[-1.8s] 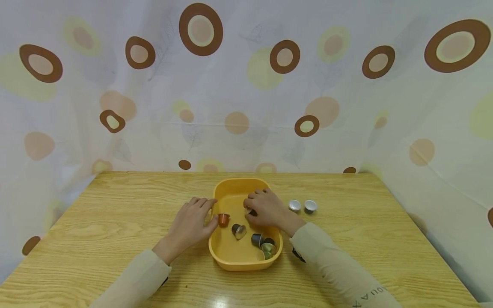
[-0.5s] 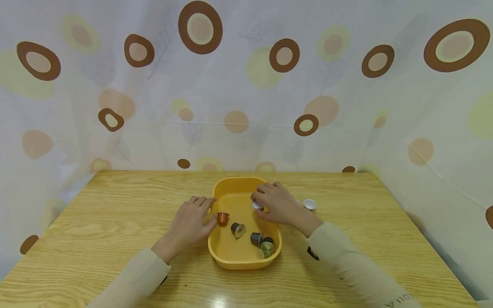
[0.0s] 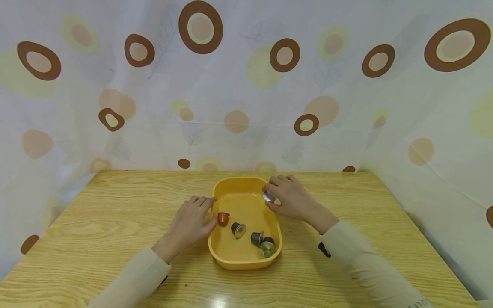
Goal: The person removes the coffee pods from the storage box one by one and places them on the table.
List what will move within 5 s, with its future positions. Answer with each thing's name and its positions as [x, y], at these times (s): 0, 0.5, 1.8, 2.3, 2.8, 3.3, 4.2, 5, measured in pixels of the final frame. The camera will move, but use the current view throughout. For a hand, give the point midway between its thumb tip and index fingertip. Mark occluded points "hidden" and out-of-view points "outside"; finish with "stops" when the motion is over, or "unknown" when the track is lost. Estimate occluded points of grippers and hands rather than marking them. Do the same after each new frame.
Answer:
dark coffee pod with silver lid: [269, 197] [286, 194] [322, 200] [325, 202] [326, 205] stops
right hand: [270, 197] [285, 193] [320, 198] [323, 201] [324, 204] [324, 205] [319, 198] [298, 200]

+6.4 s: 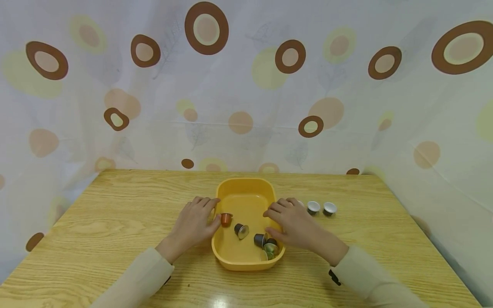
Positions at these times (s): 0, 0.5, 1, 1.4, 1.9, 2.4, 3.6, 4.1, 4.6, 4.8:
dark gray coffee pod: [260, 240] [260, 240] [260, 240] [259, 240] [259, 240] [259, 239] [259, 231] [266, 222] [274, 214] [278, 210]
right hand: [270, 220] [264, 227] [265, 233] [264, 236] [265, 238] [264, 238] [263, 227] [267, 220] [274, 212] [278, 208]

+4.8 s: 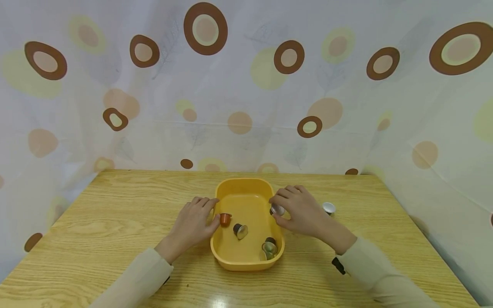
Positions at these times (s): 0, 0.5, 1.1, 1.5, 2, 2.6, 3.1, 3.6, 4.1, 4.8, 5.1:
dark gray coffee pod: [277, 210] [288, 207] [296, 214] [299, 218] stops
right hand: [277, 208] [286, 205] [296, 214] [298, 217] [298, 218] [298, 218] [298, 217] [299, 214] [293, 212] [277, 212] [269, 214]

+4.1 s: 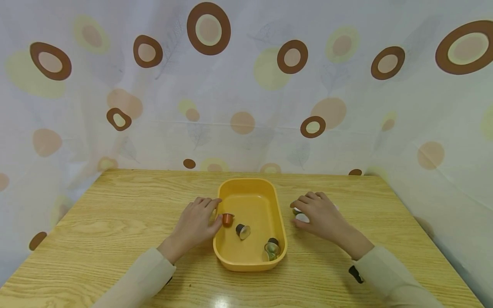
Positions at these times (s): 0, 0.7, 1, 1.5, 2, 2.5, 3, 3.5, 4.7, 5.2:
dark brown coffee pod: [243, 232] [243, 232] [243, 232] [243, 232] [243, 232] [242, 230] [241, 230] [241, 229] [247, 227] [255, 222]
right hand: [296, 212] [279, 213] [272, 215] [260, 221] [251, 225] [247, 227] [248, 229] [249, 228] [252, 224] [258, 220]

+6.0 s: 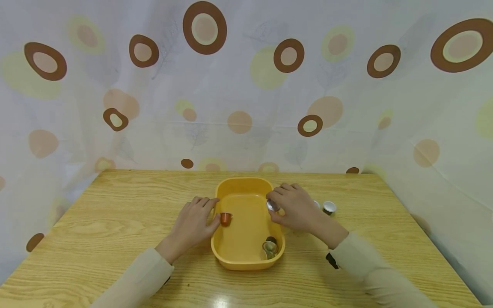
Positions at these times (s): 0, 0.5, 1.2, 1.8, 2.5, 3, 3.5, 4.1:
dark brown coffee pod: [273, 206] [288, 203] [307, 208] [316, 215] stops
right hand: [274, 205] [287, 201] [305, 208] [314, 214] [315, 217] [315, 216] [316, 216] [311, 210]

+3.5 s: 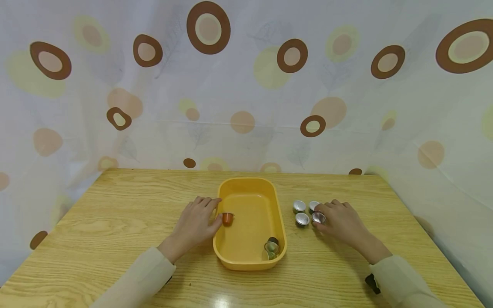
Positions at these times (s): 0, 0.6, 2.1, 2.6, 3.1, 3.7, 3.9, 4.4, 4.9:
right hand: [318, 217] [313, 211] [278, 222] [273, 231] [272, 238] stops

